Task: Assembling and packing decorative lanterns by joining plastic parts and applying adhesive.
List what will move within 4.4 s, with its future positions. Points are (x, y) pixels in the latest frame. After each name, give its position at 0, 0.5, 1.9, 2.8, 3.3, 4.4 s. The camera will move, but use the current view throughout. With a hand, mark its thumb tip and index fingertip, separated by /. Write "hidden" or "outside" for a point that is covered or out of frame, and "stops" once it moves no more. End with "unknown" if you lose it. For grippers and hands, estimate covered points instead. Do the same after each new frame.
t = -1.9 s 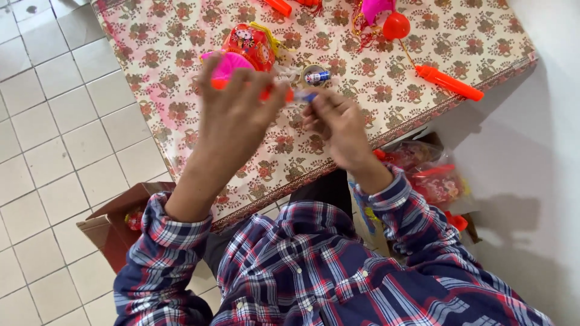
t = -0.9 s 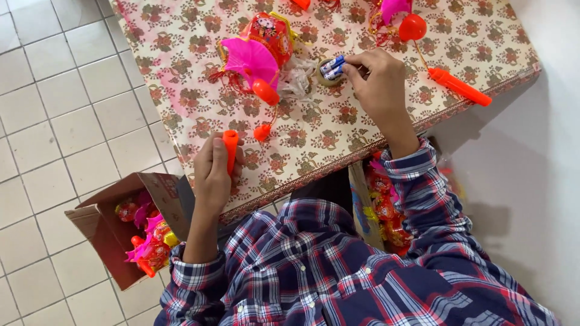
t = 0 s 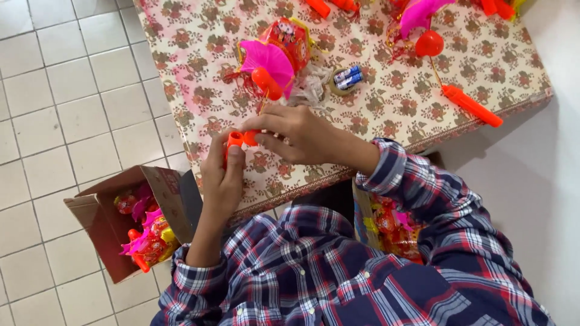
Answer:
orange tube handle: (234, 147) (244, 146) (248, 140) (251, 141) (254, 144) (239, 144)
left hand: (233, 145)/(242, 130) (246, 146)/(254, 141) (239, 137)/(263, 155) (266, 154)/(254, 139) (269, 155)/(256, 143) (250, 146)/(237, 140)
right hand: (255, 139)/(242, 129) (253, 132)/(239, 127) (254, 134)/(241, 123) (255, 135)/(277, 133) (257, 134)/(277, 136) (257, 136)/(272, 133)

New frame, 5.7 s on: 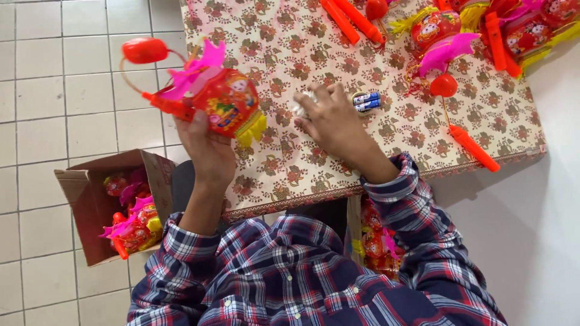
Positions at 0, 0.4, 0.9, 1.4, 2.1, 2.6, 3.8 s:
red lantern with pink roof: (220, 98) (255, 112) (259, 118) (255, 111) (267, 115) (263, 117) (243, 104)
orange tube handle: (172, 107) (208, 106) (216, 126) (211, 123) (218, 120) (217, 128) (199, 118)
crumpled white cloth: (304, 105) (322, 112) (297, 112) (291, 108) (310, 110) (302, 110) (309, 93)
left hand: (197, 112)/(189, 95) (245, 118)/(228, 96) (274, 149)/(236, 108) (267, 138)/(229, 104) (267, 141)/(242, 107) (274, 151)/(241, 115) (249, 127)/(211, 101)
right hand: (298, 118)/(297, 98) (335, 94)/(322, 122) (296, 116)/(288, 106) (289, 116)/(283, 94) (313, 101)/(307, 107) (302, 107)/(282, 89) (325, 82)/(304, 69)

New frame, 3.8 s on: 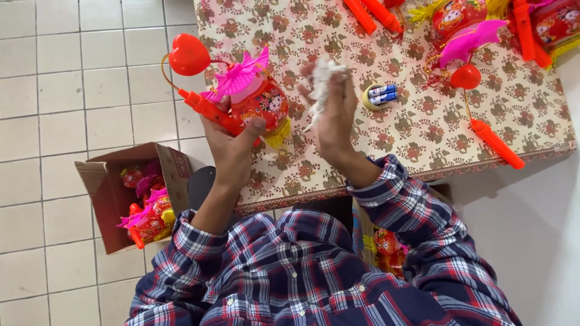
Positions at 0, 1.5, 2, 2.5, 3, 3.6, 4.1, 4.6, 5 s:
red lantern with pink roof: (256, 98) (280, 108) (271, 101) (276, 104) (304, 94) (309, 95) (303, 106) (303, 110) (312, 98)
orange tube handle: (211, 111) (234, 125) (229, 118) (242, 121) (259, 94) (267, 102) (254, 107) stops
crumpled white cloth: (323, 86) (306, 101) (293, 108) (306, 102) hidden hidden hidden hidden hidden
left hand: (261, 120)/(223, 95) (289, 142)/(249, 120) (282, 131)/(242, 114) (296, 136)/(252, 104) (318, 118)/(272, 86) (323, 137)/(282, 86) (315, 142)/(288, 97) (303, 135)/(274, 106) (300, 122)/(277, 102)
right hand: (340, 74)/(318, 61) (320, 96)/(297, 82) (300, 101)/(285, 78) (307, 96)/(288, 75) (335, 73)/(326, 63) (346, 81)/(324, 72) (332, 85)/(311, 80) (332, 88)/(318, 89) (347, 88)/(325, 95)

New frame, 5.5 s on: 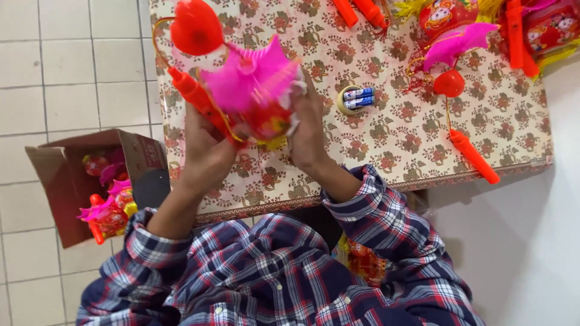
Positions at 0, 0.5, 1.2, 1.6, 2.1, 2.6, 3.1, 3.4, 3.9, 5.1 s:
red lantern with pink roof: (258, 98) (260, 102) (254, 115) (255, 126) (259, 141) (265, 155) (265, 134) (232, 99) (216, 94) (241, 117)
orange tube handle: (201, 102) (197, 110) (204, 154) (208, 170) (222, 189) (236, 200) (224, 173) (184, 138) (165, 138) (179, 156)
crumpled white cloth: (295, 98) (303, 85) (294, 113) (291, 120) (303, 108) (276, 133) (292, 108) (285, 131) (273, 123) (300, 107)
left hand: (255, 132)/(227, 93) (261, 141)/(219, 97) (255, 146)/(213, 132) (252, 151)/(217, 148) (251, 174)/(231, 164) (261, 178)/(237, 176) (267, 172)/(250, 155) (238, 136)/(187, 118) (228, 132)/(178, 124) (228, 155)/(191, 131)
right hand: (296, 98)/(278, 78) (302, 75)/(285, 78) (282, 116)/(287, 101) (281, 132)/(291, 114) (295, 104)/(299, 100) (263, 138)/(259, 123) (269, 106)/(278, 79) (302, 113)/(292, 103) (279, 135)/(274, 127) (292, 116)/(297, 99)

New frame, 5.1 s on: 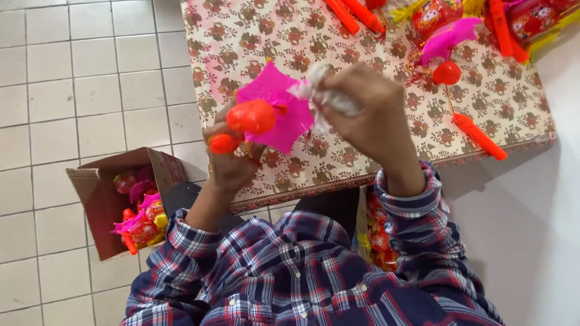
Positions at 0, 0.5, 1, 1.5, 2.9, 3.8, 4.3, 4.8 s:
red lantern with pink roof: (272, 109) (260, 101) (300, 108) (293, 105) (160, 153) (144, 142) (155, 232) (155, 232)
orange tube handle: (223, 144) (212, 109) (259, 108) (259, 121) (137, 158) (109, 138) hidden hidden
crumpled white cloth: (322, 95) (334, 66) (313, 88) stops
left hand: (262, 142)/(232, 123) (242, 119)/(209, 86) (262, 113)/(270, 88) (281, 128)/(269, 91) (161, 161)/(122, 151) (142, 160)/(122, 142) (213, 85)/(221, 86) (385, 127)/(392, 108)
right hand: (316, 103)/(320, 87) (329, 63)/(332, 53) (319, 125)/(323, 80) (311, 122)/(322, 92) (179, 162)/(172, 143) (165, 161)/(156, 154) (216, 117)/(232, 109) (423, 118)/(426, 107)

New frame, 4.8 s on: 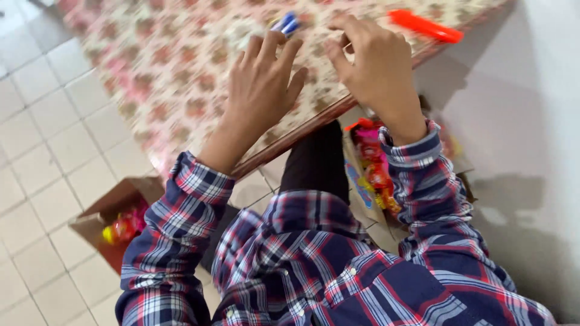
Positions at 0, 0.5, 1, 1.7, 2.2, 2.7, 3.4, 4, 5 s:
blue and white battery: (284, 22) (278, 35) hidden hidden (210, 17) (210, 17) hidden hidden hidden
red lantern with pink roof and orange handle: outside outside outside (163, 81) (114, 96) (131, 77) (122, 88) stops
left hand: (303, 68)/(296, 44) (288, 67)/(285, 46) (302, 64)/outside (158, 132)/(134, 83) (84, 120)/(87, 88) (85, 78)/(66, 67) (246, 133)/(234, 128) (241, 135)/(230, 127) (239, 133)/(229, 123)
right hand: (331, 40)/(330, 25) (345, 0)/outside outside (229, 51)/(205, 25) (239, 124)/(215, 86) (247, 113)/(237, 102) (246, 134)/(244, 126) (247, 136)/(243, 120) (247, 133)/(246, 118)

